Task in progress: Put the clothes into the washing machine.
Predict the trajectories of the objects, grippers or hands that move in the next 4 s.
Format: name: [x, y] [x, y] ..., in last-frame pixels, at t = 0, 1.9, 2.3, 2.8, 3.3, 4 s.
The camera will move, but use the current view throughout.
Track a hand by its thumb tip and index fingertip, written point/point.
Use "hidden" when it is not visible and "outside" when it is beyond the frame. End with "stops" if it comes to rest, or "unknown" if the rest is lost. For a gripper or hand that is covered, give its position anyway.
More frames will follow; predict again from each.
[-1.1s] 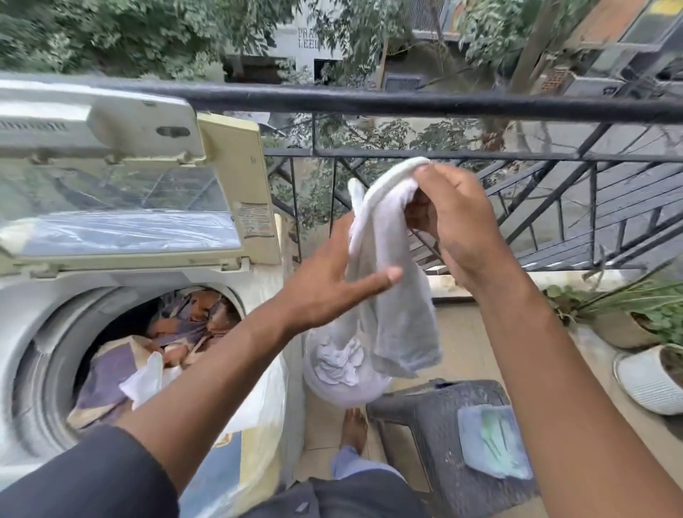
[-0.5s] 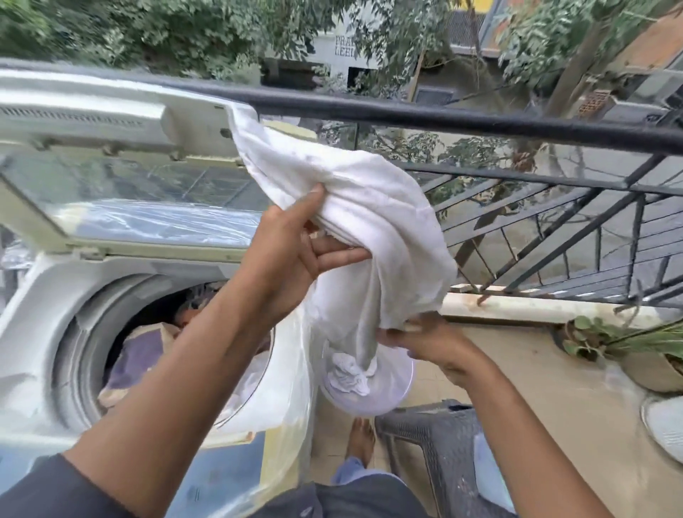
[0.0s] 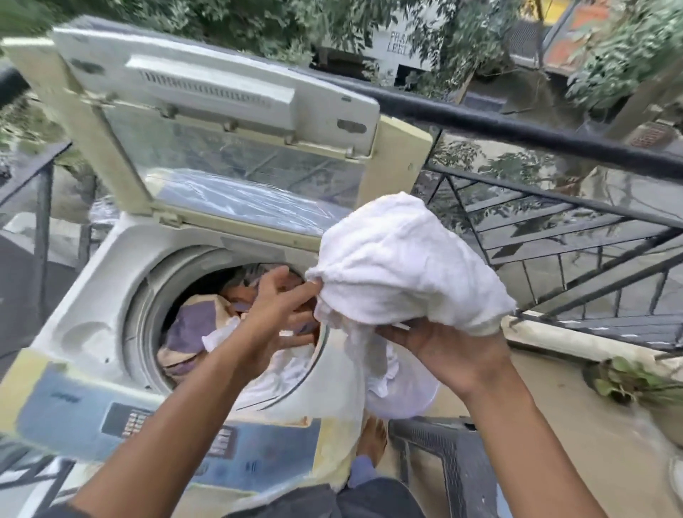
white cloth: [406, 272] [278, 342] [281, 361] stops
left hand: [323, 277]/[309, 273] [242, 362]/[244, 345] [254, 328]/[265, 324] [356, 316]/[367, 313] [432, 346]/[437, 345] [389, 365]/[391, 365]
right hand: [440, 275]/[400, 267] [280, 362]/[291, 342] [286, 307]/[285, 304] [389, 327]/[385, 320] [465, 350]/[456, 342] [402, 375]/[395, 375]

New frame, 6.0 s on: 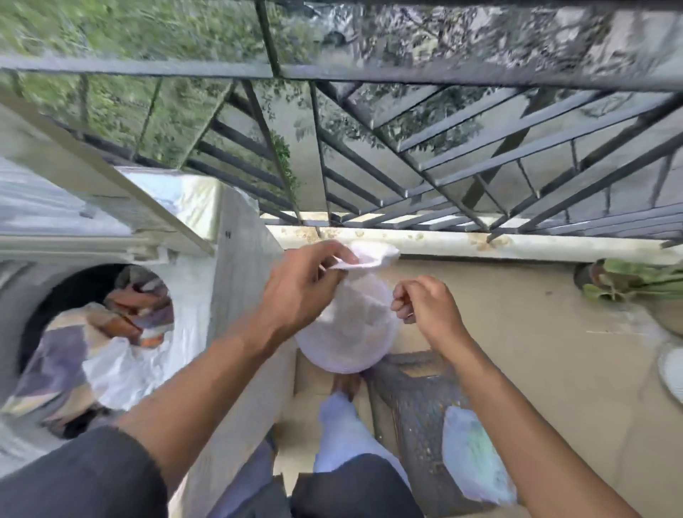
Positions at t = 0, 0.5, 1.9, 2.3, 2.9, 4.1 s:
white cloth: [352, 280] [323, 295] [243, 342] [179, 320] outside [25, 308]
left hand: [341, 269]/[353, 266] [327, 262]/[355, 266] [251, 433]/[268, 332] [108, 341]/[97, 338] outside outside
right hand: [402, 289]/[394, 300] [342, 298]/[346, 263] [72, 297]/[58, 255] [270, 379]/[255, 328] [70, 404]/[79, 343] [15, 333]/[43, 287]

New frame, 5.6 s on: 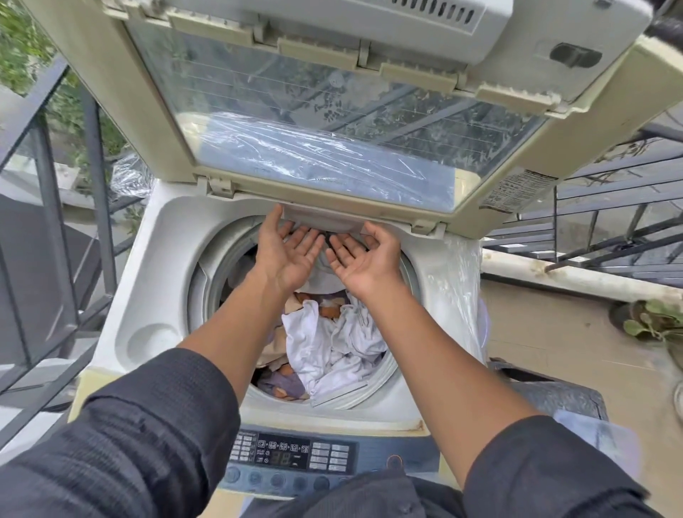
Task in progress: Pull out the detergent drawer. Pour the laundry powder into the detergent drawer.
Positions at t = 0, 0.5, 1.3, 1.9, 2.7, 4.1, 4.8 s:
grey detergent drawer: [323, 220] [323, 230] stops
clear plastic laundry powder tub: [600, 441] [600, 441] [600, 441] [600, 441] [600, 441] [620, 455] outside
small green plastic scoop: [599, 452] [599, 452] [599, 452] [599, 452] [599, 452] [599, 452] [671, 406]
left hand: [286, 207]/[300, 219] [293, 219]/[298, 229] [290, 241]/[298, 250] [312, 284]/[315, 282] [552, 330]/[557, 327] [624, 443]/[604, 419] outside/[659, 385]
right hand: [359, 226]/[351, 225] [358, 232]/[347, 239] [355, 253]/[346, 259] [374, 268]/[364, 271] [621, 350]/[603, 339] [589, 468]/[639, 477] outside

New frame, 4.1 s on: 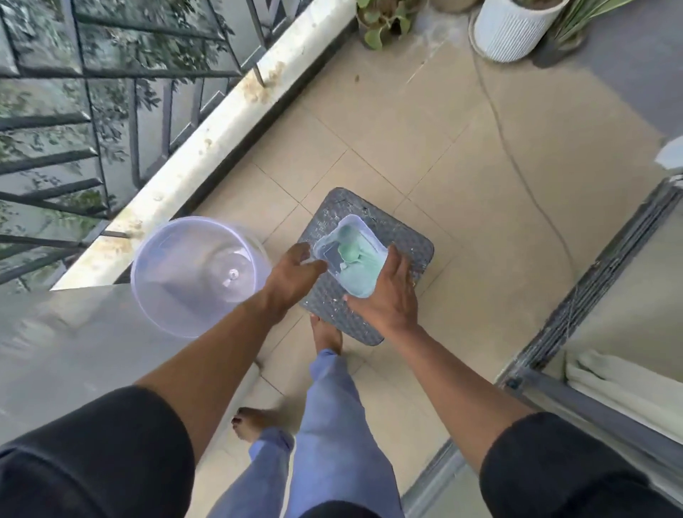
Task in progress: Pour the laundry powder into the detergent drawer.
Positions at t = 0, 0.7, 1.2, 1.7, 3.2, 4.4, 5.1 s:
clear plastic laundry powder tub: [353, 256] [175, 285] outside outside outside outside outside
small green plastic scoop: [353, 254] [172, 283] outside outside outside outside outside
left hand: [325, 261]/[311, 246] [46, 324]/[101, 301] unknown
right hand: [340, 302]/[388, 249] [169, 386]/[204, 250] unknown

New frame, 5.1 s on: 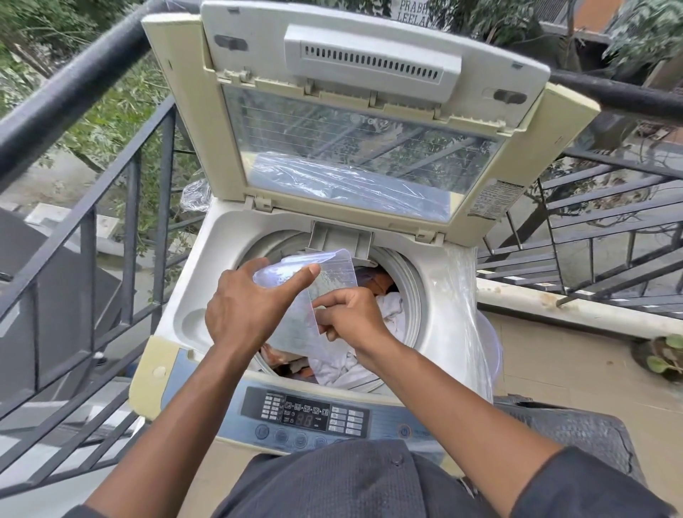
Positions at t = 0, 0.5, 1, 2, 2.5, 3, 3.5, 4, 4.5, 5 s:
clear plastic laundry powder tub: [307, 301] [295, 288] [291, 276] [286, 274] [291, 277] [294, 278] [298, 280] [298, 279] [296, 287] [320, 302]
small green plastic scoop: [316, 312] [312, 294] [323, 258] [328, 235] [342, 237] [357, 238] [364, 241] [362, 235] [348, 232] [323, 320]
left hand: [317, 257]/[268, 255] [274, 255]/[254, 268] [259, 252]/[258, 278] [253, 253]/[253, 274] [256, 255]/[255, 277] [259, 257]/[257, 278] [266, 258]/[260, 272] [264, 257]/[262, 275] [264, 266]/[264, 281] [290, 288]/[294, 294]
right hand: [314, 317]/[311, 311] [342, 296]/[338, 292] [354, 264]/[352, 260] [351, 232]/[349, 229] [363, 236]/[360, 229] [376, 239]/[373, 231] [381, 241]/[378, 232] [378, 245]/[373, 238] [375, 238]/[371, 229] [333, 302]/[327, 299]

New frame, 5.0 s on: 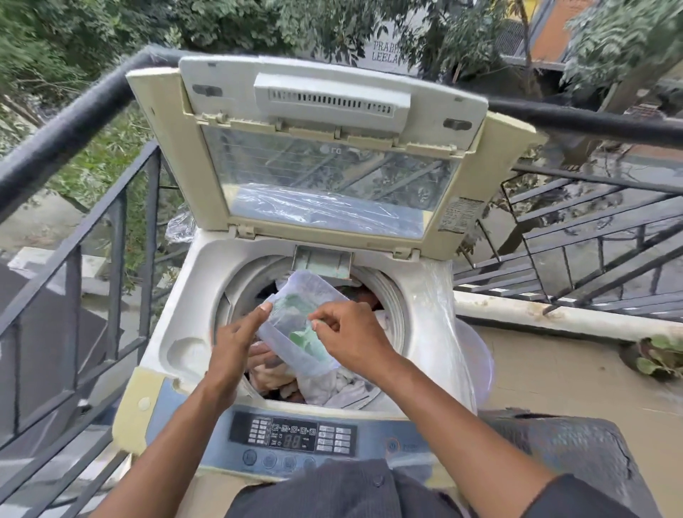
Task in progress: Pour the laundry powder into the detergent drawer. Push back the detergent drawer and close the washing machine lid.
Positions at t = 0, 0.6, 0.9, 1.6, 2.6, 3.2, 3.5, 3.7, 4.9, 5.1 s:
clear plastic laundry powder tub: [301, 320] [358, 306] [424, 311] [640, 385] [617, 489] [621, 493] [616, 490] stops
small green plastic scoop: [305, 337] [362, 326] [433, 331] outside [642, 497] [640, 498] outside outside hidden hidden
left hand: [272, 309]/[278, 315] [321, 307]/[322, 299] [390, 317]/[388, 304] [676, 405]/[645, 365] [635, 485]/[628, 467] [627, 466]/[611, 450] [652, 449]/[638, 438] [627, 407]/[628, 403] [298, 291]/[304, 290] [297, 282]/[304, 281]
right hand: [315, 320]/[309, 318] [395, 321]/[429, 288] [442, 333]/[475, 308] [682, 412]/outside [639, 504]/[656, 510] outside outside [660, 437]/[673, 425] [344, 294]/[343, 297] [340, 284]/[341, 290]

